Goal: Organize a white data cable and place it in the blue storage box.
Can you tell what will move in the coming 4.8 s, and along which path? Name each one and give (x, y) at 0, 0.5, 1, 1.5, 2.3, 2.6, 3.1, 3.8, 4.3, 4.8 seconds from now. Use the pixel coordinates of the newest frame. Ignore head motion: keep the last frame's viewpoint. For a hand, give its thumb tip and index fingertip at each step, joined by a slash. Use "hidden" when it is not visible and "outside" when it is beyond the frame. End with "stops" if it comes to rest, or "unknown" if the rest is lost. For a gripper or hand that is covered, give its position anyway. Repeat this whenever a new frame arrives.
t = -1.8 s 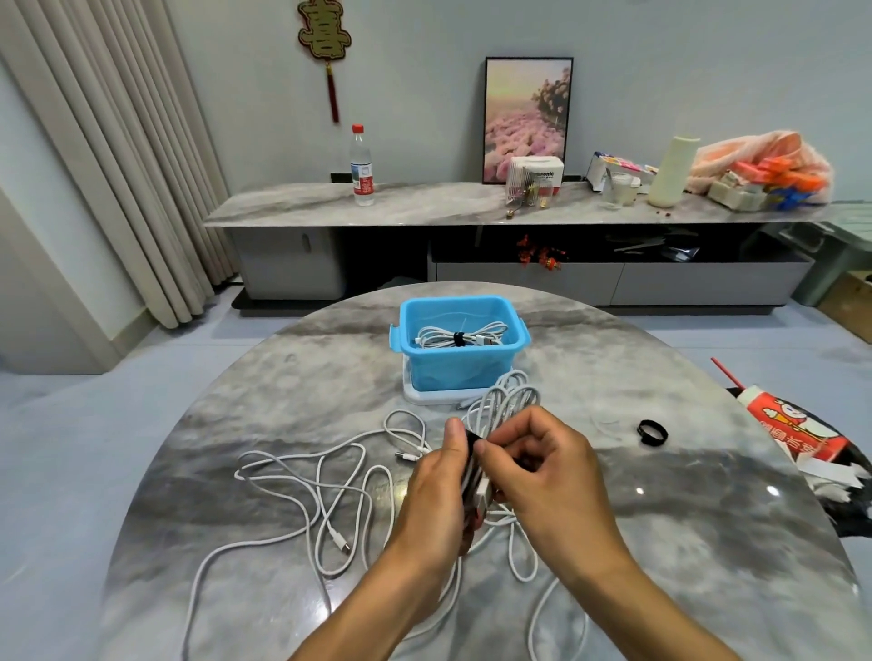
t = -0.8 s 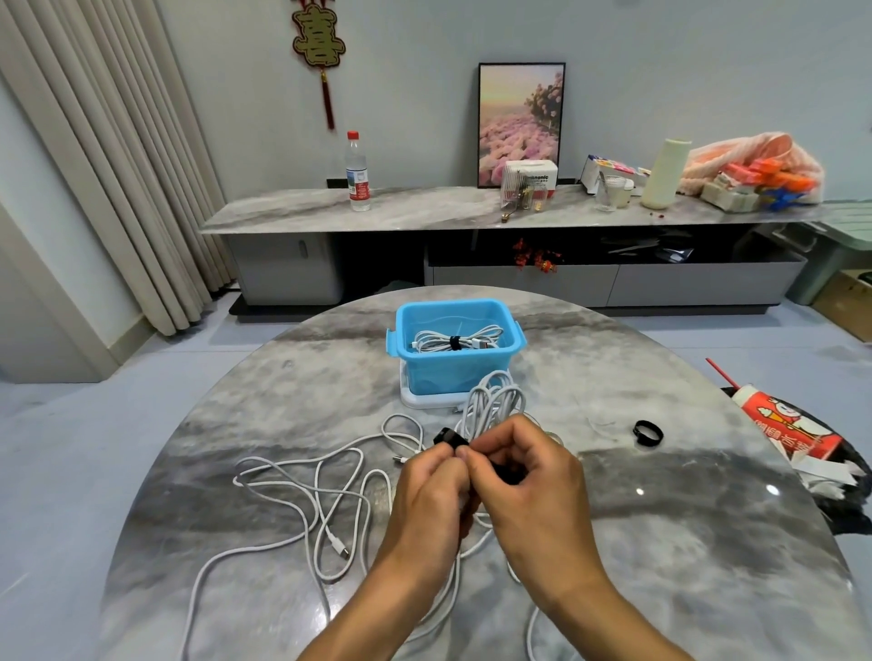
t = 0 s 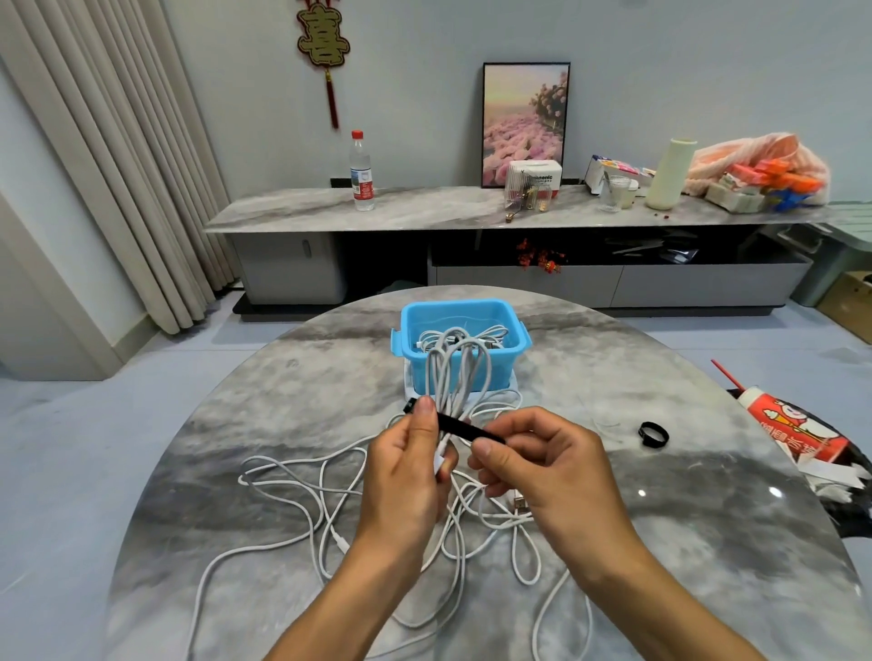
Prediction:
coiled white data cable: (452, 406) (472, 405) (517, 436) (524, 445) (519, 445) (518, 445) (523, 454) (498, 419) (466, 410) (485, 411)
black velcro cable tie: (455, 427) (471, 433) (501, 465) (504, 469) (498, 466) (495, 467) (499, 474) (475, 437) (447, 427) (473, 431)
left hand: (430, 395)/(468, 436) (454, 410)/(487, 429) (494, 428)/(513, 438) (499, 432)/(507, 464) (503, 431)/(488, 468) (496, 431)/(476, 466) (502, 443)/(476, 470) (480, 448)/(458, 450) (428, 431)/(429, 419) (478, 451)/(475, 425)
right hand: (472, 449)/(480, 439) (502, 444)/(490, 426) (495, 460)/(475, 428) (485, 460)/(492, 439) (483, 463)/(479, 428) (481, 465)/(486, 455) (485, 450)/(486, 452) (471, 462)/(475, 474) (465, 474)/(467, 493) (483, 457)/(477, 425)

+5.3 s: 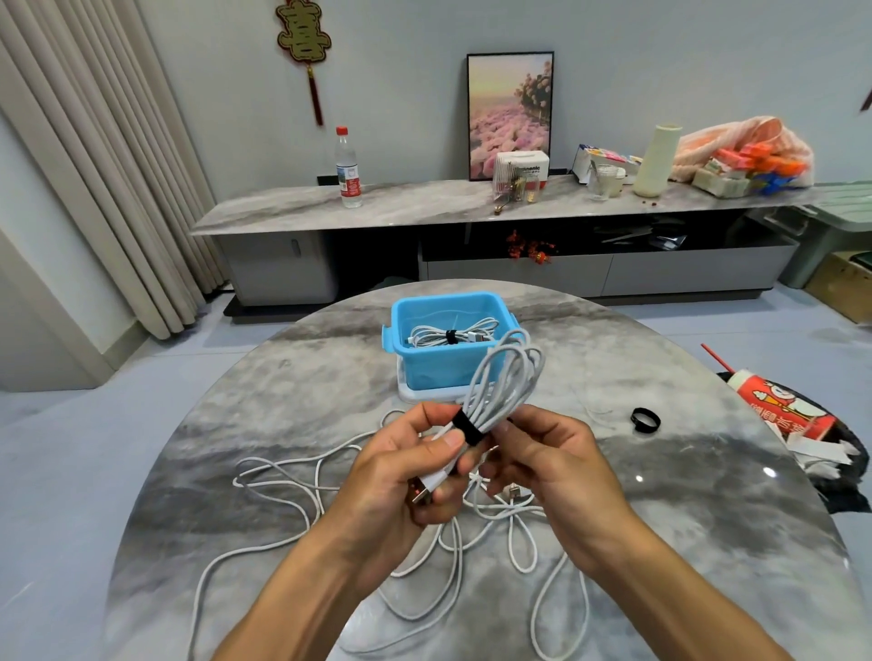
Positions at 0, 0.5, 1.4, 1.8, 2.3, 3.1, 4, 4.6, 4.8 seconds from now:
coiled white data cable: (485, 406) (509, 430) (481, 406) (494, 418) (510, 426) (501, 425) (503, 432) (525, 445) (536, 454)
black velcro cable tie: (467, 428) (494, 458) (464, 423) (468, 425) (479, 417) (471, 419) (477, 433) (497, 449) (509, 460)
left hand: (471, 448)/(475, 422) (492, 471)/(487, 455) (467, 444)/(461, 440) (476, 452)/(463, 456) (495, 460)/(478, 447) (480, 444)/(469, 438) (470, 443)/(472, 439) (498, 470)/(496, 456) (502, 474)/(502, 461)
right hand: (491, 426)/(473, 422) (497, 444)/(482, 417) (477, 442)/(473, 433) (466, 441)/(444, 445) (478, 435)/(465, 439) (472, 445)/(454, 449) (570, 362)/(525, 346) (520, 438)/(499, 415) (516, 428)/(505, 420)

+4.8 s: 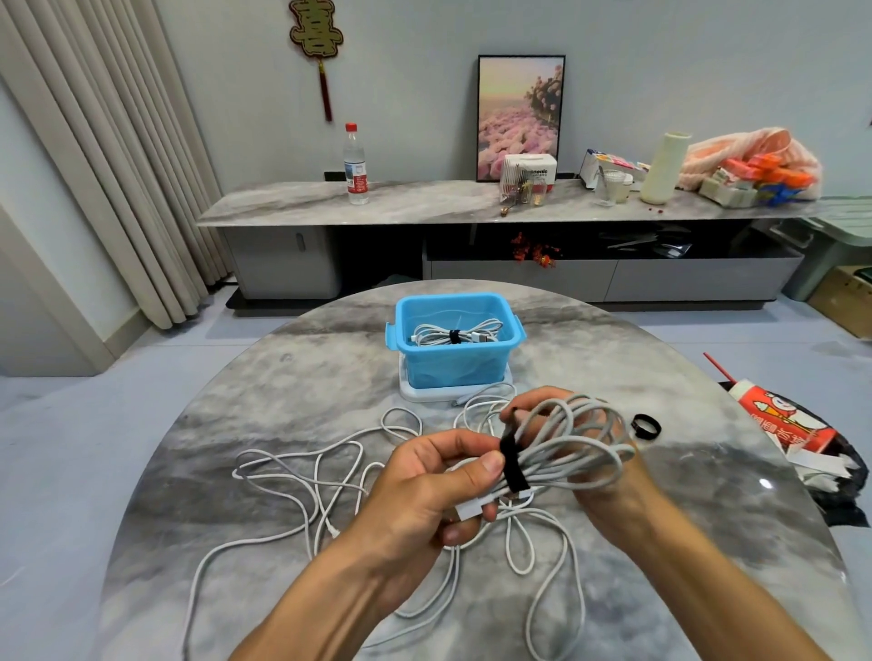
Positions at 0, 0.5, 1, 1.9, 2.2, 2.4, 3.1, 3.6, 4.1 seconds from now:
coiled white data cable: (540, 455) (529, 432) (505, 419) (502, 411) (496, 402) (491, 399) (444, 279) (438, 321) (445, 323)
black velcro cable tie: (512, 461) (501, 443) (482, 433) (485, 425) (476, 423) (470, 421) (465, 284) (461, 321) (464, 329)
left hand: (505, 475)/(505, 461) (492, 455)/(491, 440) (486, 444)/(464, 427) (470, 427)/(478, 411) (468, 429)/(478, 428) (472, 448)/(474, 444) (410, 386)/(410, 379) (382, 367)/(389, 366) (413, 395)/(419, 390)
right hand: (520, 429)/(509, 421) (503, 421)/(511, 423) (476, 435)/(480, 442) (475, 451)/(471, 465) (480, 421)/(469, 442) (478, 422)/(464, 434) (461, 292)/(470, 289) (447, 326)/(460, 339) (491, 502)/(474, 461)

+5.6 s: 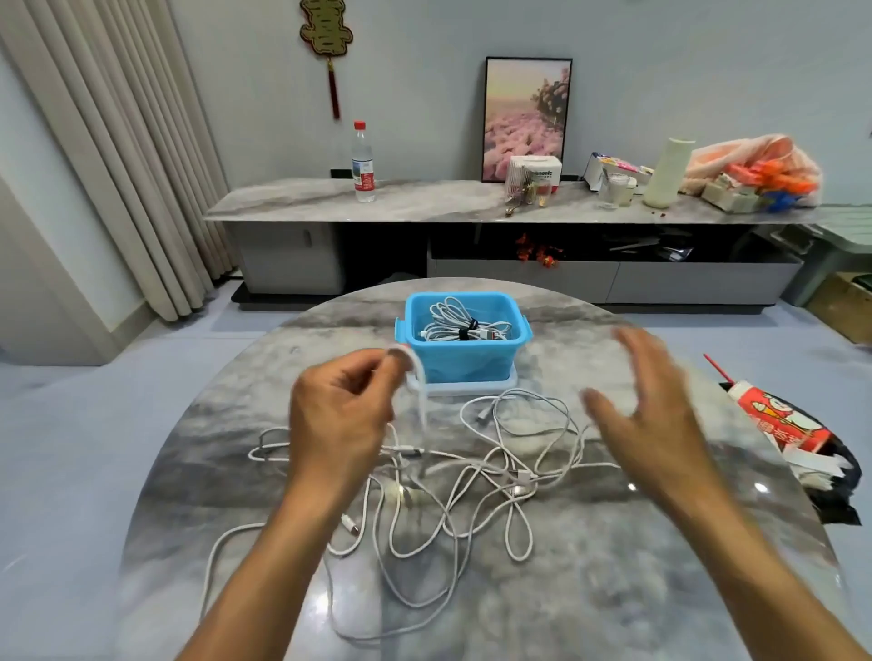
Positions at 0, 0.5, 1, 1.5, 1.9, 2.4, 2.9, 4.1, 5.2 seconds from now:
long white data cable: (416, 375) (550, 362) (483, 425) (553, 354) (488, 381) (527, 374) (485, 400) (506, 398) (483, 412)
left hand: (415, 359)/(431, 376) (458, 422)/(417, 446) (487, 420)/(481, 449) (442, 388)/(431, 421) (477, 410)/(459, 425) (443, 430)/(458, 442) (467, 388)/(473, 429) (477, 411)/(475, 455) (457, 391)/(475, 438)
right hand: (557, 410)/(574, 352) (711, 324)/(702, 323) (491, 440)/(480, 403) (670, 392)/(670, 379) (524, 378)/(510, 387) (610, 381)/(588, 382) (500, 412)/(487, 405) (555, 386)/(527, 399) (499, 422)/(501, 417)

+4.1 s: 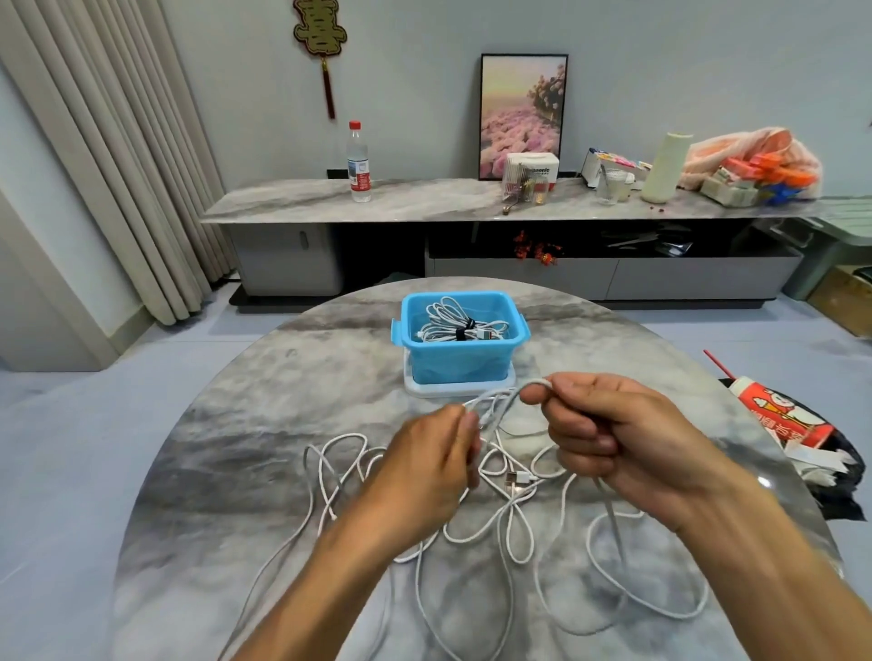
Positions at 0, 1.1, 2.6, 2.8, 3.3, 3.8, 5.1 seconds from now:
long white data cable: (504, 398) (479, 412) (349, 385) (459, 396) (512, 427) (466, 418) (506, 462)
left hand: (472, 414)/(470, 459) (451, 394)/(470, 442) (343, 343)/(366, 376) (441, 382)/(453, 440) (497, 419)/(502, 471) (452, 391)/(469, 431) (509, 433)/(532, 485)
right hand: (550, 387)/(522, 401) (495, 424)/(496, 420) (478, 459)/(488, 495) (560, 384)/(542, 407) (533, 393)/(508, 390) (495, 417)/(482, 408) (518, 387)/(510, 431)

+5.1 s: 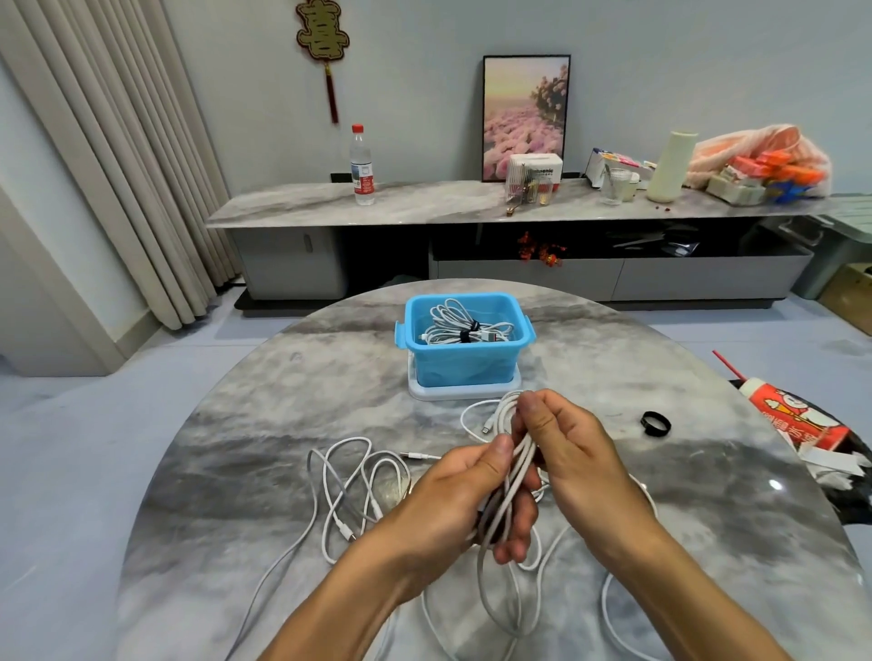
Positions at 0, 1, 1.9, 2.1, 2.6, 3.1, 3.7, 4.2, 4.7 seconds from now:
long white data cable: (512, 466) (533, 486) (507, 428) (513, 428) (499, 421) (499, 440) (518, 462) (535, 450) (562, 472)
left hand: (515, 436)/(539, 490) (547, 467)/(550, 511) (506, 430)/(504, 485) (521, 431)/(525, 493) (496, 423)/(506, 464) (513, 435)/(525, 485) (525, 441)/(533, 504) (531, 434)/(523, 497) (562, 458)/(551, 517)
right hand: (524, 390)/(516, 434) (565, 352)/(550, 434) (555, 388)/(532, 401) (550, 388)/(524, 393) (528, 402)/(517, 400) (522, 398)/(526, 371) (534, 423)/(502, 420) (499, 400)/(493, 433) (560, 346)/(561, 422)

